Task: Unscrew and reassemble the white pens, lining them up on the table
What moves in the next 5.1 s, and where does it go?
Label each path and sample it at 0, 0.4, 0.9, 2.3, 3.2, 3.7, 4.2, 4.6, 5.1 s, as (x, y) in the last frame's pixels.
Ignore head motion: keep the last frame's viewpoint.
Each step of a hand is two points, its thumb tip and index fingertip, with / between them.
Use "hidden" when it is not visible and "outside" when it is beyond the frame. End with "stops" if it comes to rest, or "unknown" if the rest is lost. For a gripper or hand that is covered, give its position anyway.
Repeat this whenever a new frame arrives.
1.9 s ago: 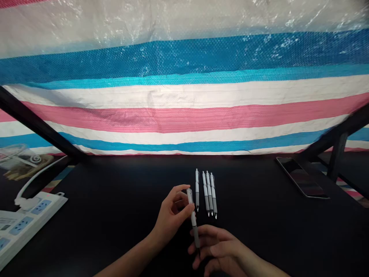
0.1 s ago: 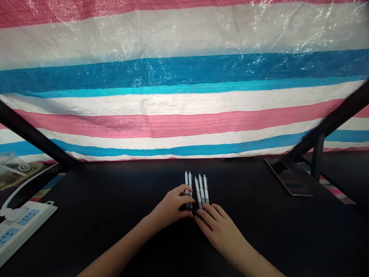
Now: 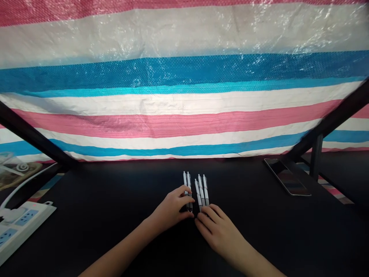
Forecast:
white pen with grey grip: (199, 195) (213, 207) (187, 216) (186, 217) (185, 219) (180, 216) (186, 218) (188, 218) (187, 215)
left hand: (193, 214)/(199, 203) (188, 202)/(187, 192) (181, 197)/(186, 197) (178, 196)/(183, 199) (172, 192)/(176, 194) (164, 186)/(168, 187) (180, 200)/(184, 202) (181, 200)/(184, 201) (176, 197)/(180, 198)
right hand: (201, 223)/(193, 222) (220, 218)/(216, 216) (198, 234)/(185, 236) (194, 232)/(194, 240) (194, 257)/(202, 248) (196, 254)/(203, 246) (196, 234)/(200, 246) (198, 229)/(198, 248) (199, 222)/(197, 244)

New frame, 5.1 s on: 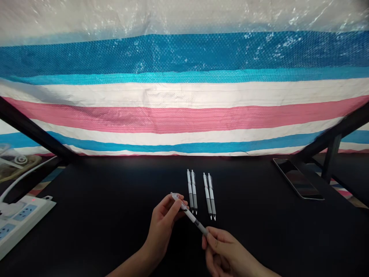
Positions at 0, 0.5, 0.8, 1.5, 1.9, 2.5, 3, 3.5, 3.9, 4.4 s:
white pen with grey grip: (193, 219) (194, 221) (193, 222) (194, 221) (193, 220) (194, 219) (196, 218) (195, 221) (191, 229) (190, 229)
left hand: (181, 198)/(185, 199) (181, 199)/(184, 199) (181, 200)/(183, 201) (181, 202)/(184, 201) (180, 201)/(183, 201) (180, 200)/(183, 200) (181, 201)/(184, 199) (183, 202)/(186, 205) (190, 203)/(186, 189) (191, 202)/(186, 192)
right hand: (206, 227)/(203, 248) (208, 225)/(206, 244) (207, 226)/(194, 248) (209, 224)/(199, 250) (209, 222)/(205, 249) (207, 223)/(205, 244) (206, 226)/(207, 251) (206, 230)/(210, 257) (211, 265)/(190, 240) (212, 264)/(190, 241)

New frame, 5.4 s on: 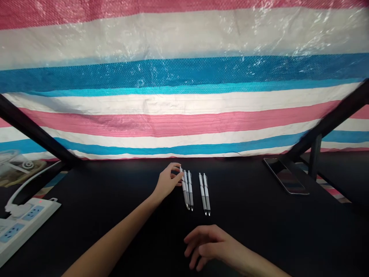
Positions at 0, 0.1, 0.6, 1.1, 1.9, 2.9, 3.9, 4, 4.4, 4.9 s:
white pen with grey grip: (203, 194) (203, 194) (202, 194) (206, 207) (197, 225) (195, 228) (193, 232) stops
left hand: (185, 173)/(182, 167) (185, 176)/(182, 170) (185, 205)/(193, 192) (189, 216)/(198, 199) (182, 221)/(186, 215) (177, 226)/(181, 224) (173, 228)/(178, 225) stops
right hand: (198, 256)/(185, 246) (201, 248)/(189, 239) (204, 216)/(199, 218) (214, 223)/(206, 224) (214, 224)/(208, 224) (212, 228)/(208, 224) (215, 226)/(213, 247) (214, 228)/(213, 246) (213, 230)/(210, 241) (215, 230)/(212, 243)

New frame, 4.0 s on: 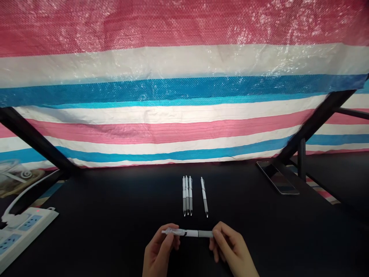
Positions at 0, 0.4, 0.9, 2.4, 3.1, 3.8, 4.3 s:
white pen with grey grip: (192, 233) (193, 233) (192, 232) (191, 226) (190, 233) (190, 236) (190, 228)
left hand: (173, 230)/(177, 228) (174, 229)/(178, 228) (174, 227)/(179, 228) (163, 225)/(168, 223) (173, 228)/(176, 228) (173, 227)/(176, 228) (173, 216)/(179, 220)
right hand: (211, 228)/(211, 246) (211, 230)/(208, 242) (212, 229)/(210, 243) (223, 225)/(219, 223) (214, 233)/(207, 235) (209, 236)/(207, 249) unknown

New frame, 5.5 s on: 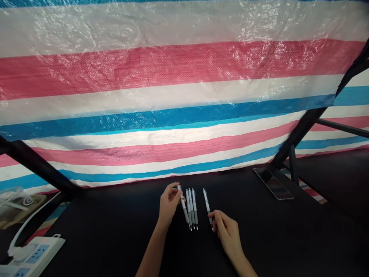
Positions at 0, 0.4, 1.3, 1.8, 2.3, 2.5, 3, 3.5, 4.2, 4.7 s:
white pen with grey grip: (208, 208) (208, 208) (213, 206) (204, 230) (199, 237) (197, 236) (198, 236) (198, 236) (201, 230) (199, 232)
left hand: (182, 190)/(180, 184) (183, 190)/(181, 185) (181, 197)/(180, 192) (190, 232)/(190, 225) (186, 233)/(185, 242) (183, 230)/(184, 239) (184, 230)/(185, 239) (182, 231)/(184, 240) (174, 223)/(175, 236) (179, 225)/(179, 238)
right hand: (215, 210)/(207, 219) (215, 209)/(208, 219) (216, 215)/(218, 227) (218, 220)/(222, 245) (213, 234)/(211, 241) (211, 238)/(207, 235) (217, 233)/(218, 246) (217, 232)/(218, 245) (230, 227)/(228, 228) (224, 229)/(222, 231)

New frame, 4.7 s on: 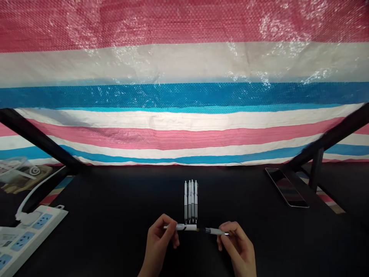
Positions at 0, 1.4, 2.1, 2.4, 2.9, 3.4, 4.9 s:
white pen with grey grip: (197, 229) (195, 234) (190, 233) (189, 229) (182, 207) (182, 207) (182, 203)
left hand: (176, 219)/(175, 230) (181, 224)/(179, 234) (177, 222)/(176, 231) (180, 218)/(179, 222) (182, 196)/(178, 183) (182, 195)/(176, 184) (184, 227)/(193, 205)
right hand: (225, 231)/(222, 232) (215, 236)/(211, 239) (207, 238)/(207, 251) (202, 234)/(202, 253) (208, 219)/(201, 213) (208, 219)/(201, 214) (201, 228)/(190, 211)

